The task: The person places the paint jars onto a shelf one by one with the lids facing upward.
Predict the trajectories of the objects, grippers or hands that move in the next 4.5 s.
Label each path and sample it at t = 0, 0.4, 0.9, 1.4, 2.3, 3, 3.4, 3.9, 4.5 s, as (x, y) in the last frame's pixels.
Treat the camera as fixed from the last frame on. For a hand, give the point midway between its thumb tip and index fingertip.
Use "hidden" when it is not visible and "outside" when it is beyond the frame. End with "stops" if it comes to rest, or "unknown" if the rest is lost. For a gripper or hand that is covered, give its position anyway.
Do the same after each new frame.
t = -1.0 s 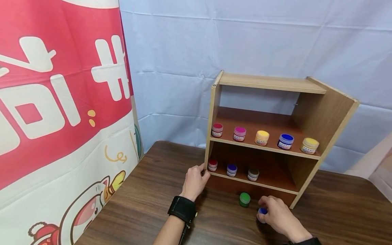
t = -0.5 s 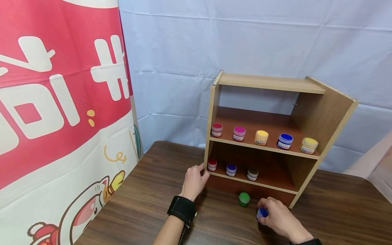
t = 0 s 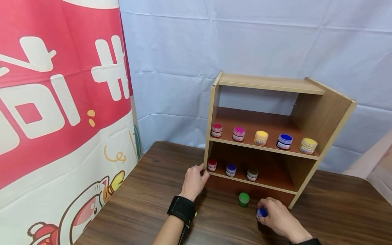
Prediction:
small blue paint jar: (262, 214) (262, 213) (267, 201) (271, 189) (271, 180) stops
right hand: (262, 214) (262, 212) (265, 200) (270, 187) (274, 177) (274, 177) (273, 177) (272, 176) (250, 196)

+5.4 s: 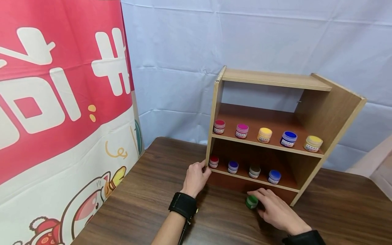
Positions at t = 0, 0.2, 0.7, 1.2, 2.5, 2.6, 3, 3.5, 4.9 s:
small green paint jar: (252, 201) (253, 204) (253, 207) (253, 208) (253, 207) (253, 207) (254, 206) (261, 203) (294, 187)
right hand: (256, 202) (258, 205) (255, 208) (253, 209) (253, 209) (253, 209) (254, 206) (260, 203) (295, 185)

